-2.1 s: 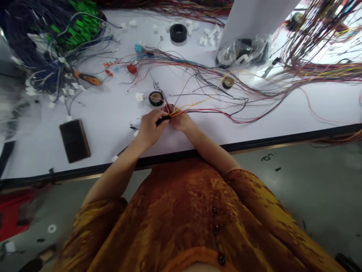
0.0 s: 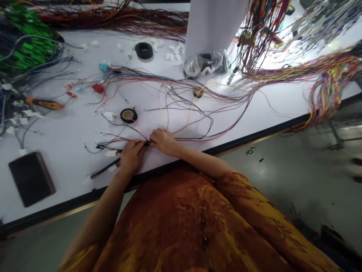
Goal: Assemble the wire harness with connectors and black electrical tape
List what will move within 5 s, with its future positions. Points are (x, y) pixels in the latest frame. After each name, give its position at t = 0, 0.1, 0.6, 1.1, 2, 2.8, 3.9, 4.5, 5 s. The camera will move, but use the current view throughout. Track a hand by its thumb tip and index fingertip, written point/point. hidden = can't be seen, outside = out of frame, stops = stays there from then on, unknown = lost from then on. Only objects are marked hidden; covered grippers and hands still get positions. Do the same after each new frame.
left hand: (146, 147)/(147, 143) (145, 146)/(147, 143) (179, 137)/(180, 136) (198, 126)/(200, 127) (196, 127)/(196, 124) (164, 125)/(160, 119) (171, 112)/(174, 117) (165, 111)/(169, 118) (168, 115)/(169, 115)
right hand: (149, 144)/(151, 142) (149, 145)/(150, 142) (204, 119)/(208, 123) (201, 107)/(200, 110) (203, 117)/(204, 123) (192, 119)/(191, 115) (202, 109)/(200, 114) unknown

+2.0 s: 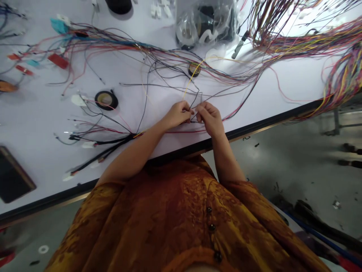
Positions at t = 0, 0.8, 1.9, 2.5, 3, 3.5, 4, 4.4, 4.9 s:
wire harness with black taped branches: (134, 136) (137, 135) (141, 131) (142, 131) (141, 132) (135, 135) (137, 134) (136, 129) (134, 130)
left hand: (190, 116)/(190, 112) (150, 113)/(146, 105) (159, 96)/(163, 103) (150, 95)/(157, 103) (155, 101)/(156, 100) (50, 76)/(48, 75) (73, 163)/(84, 156) (83, 146)/(83, 132) unknown
right hand: (198, 104)/(199, 111) (185, 105)/(185, 100) (197, 93)/(195, 100) unknown

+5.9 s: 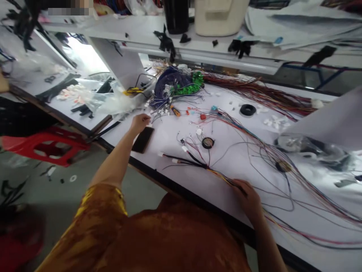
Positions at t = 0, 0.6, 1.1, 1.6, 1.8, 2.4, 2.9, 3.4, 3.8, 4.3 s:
blue and white wire pair with white connector: hidden hidden (152, 111) (172, 117) (176, 119) (183, 137) (199, 176) (165, 185) (172, 201) (199, 185)
left hand: (149, 121)/(150, 119) (150, 113)/(151, 110) (154, 113)/(151, 112) (172, 117)/(175, 116) (174, 120)/(176, 113) (175, 109)/(175, 104) (197, 187)/(211, 179) (126, 154)/(133, 158) (150, 177)/(154, 183) (190, 166)/(192, 169)
right hand: (234, 186)/(231, 182) (232, 182)/(231, 180) (230, 181)/(230, 181) (181, 129)/(179, 119) (178, 121)/(174, 119) unknown

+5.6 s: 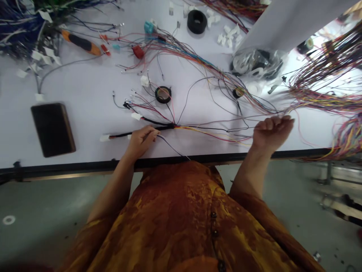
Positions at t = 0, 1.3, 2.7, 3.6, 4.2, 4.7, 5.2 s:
blue and white wire pair with white connector: (175, 150) (135, 162) (143, 156) (148, 150) stops
blue wires with light blue connector: (192, 56) (192, 56) (192, 56) (232, 79) (219, 74) (219, 59) (222, 75)
multicolored wire bundle with red and teal connectors: (223, 76) (223, 76) (223, 76) (223, 76) (223, 76) (223, 76) (211, 65)
left hand: (156, 133)/(159, 136) (110, 138)/(125, 135) (133, 143)/(137, 148) (106, 151)/(106, 149) unknown
right hand: (294, 116)/(278, 120) (135, 136)/(135, 139) (142, 148)/(147, 153) (238, 82)/(233, 82) (227, 72)/(223, 73) (226, 60)/(225, 59) (229, 75)/(220, 79)

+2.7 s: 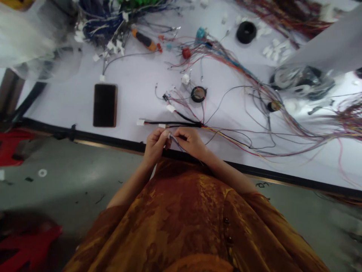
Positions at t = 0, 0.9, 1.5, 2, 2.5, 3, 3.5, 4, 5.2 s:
blue wires with light blue connector: (231, 60) (268, 92) (255, 85) (261, 69) (268, 83) (325, 110) (334, 114) (279, 118) (247, 129)
multicolored wire bundle with red and teal connectors: (259, 85) (259, 85) (259, 85) (259, 85) (248, 76) (240, 72) (255, 79) stops
left hand: (168, 131)/(167, 137) (139, 134)/(139, 132) unknown
right hand: (173, 138)/(175, 143) (275, 96)/(269, 95) (265, 84)/(260, 85) (269, 72)/(266, 72) (275, 86)/(264, 89) (330, 130)/(317, 131) (318, 134)/(305, 129) (284, 149)/(270, 149) (322, 121)/(312, 127)

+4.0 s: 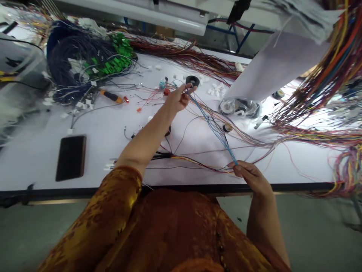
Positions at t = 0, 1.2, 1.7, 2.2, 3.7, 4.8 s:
black tape roll with tan core: (168, 130) (168, 130) (168, 130) (168, 130) (168, 130) (174, 138)
blue wires with light blue connector: (225, 141) (193, 162) (185, 165) (184, 176) (186, 180) (186, 180)
left hand: (186, 85)/(192, 84) (126, 160)/(117, 152) (134, 188)/(136, 182) (135, 192)/(138, 192) (170, 155)/(169, 156) (170, 154)/(171, 153)
right hand: (235, 166)/(228, 167) (246, 142)/(246, 146) (227, 140)/(236, 148) unknown

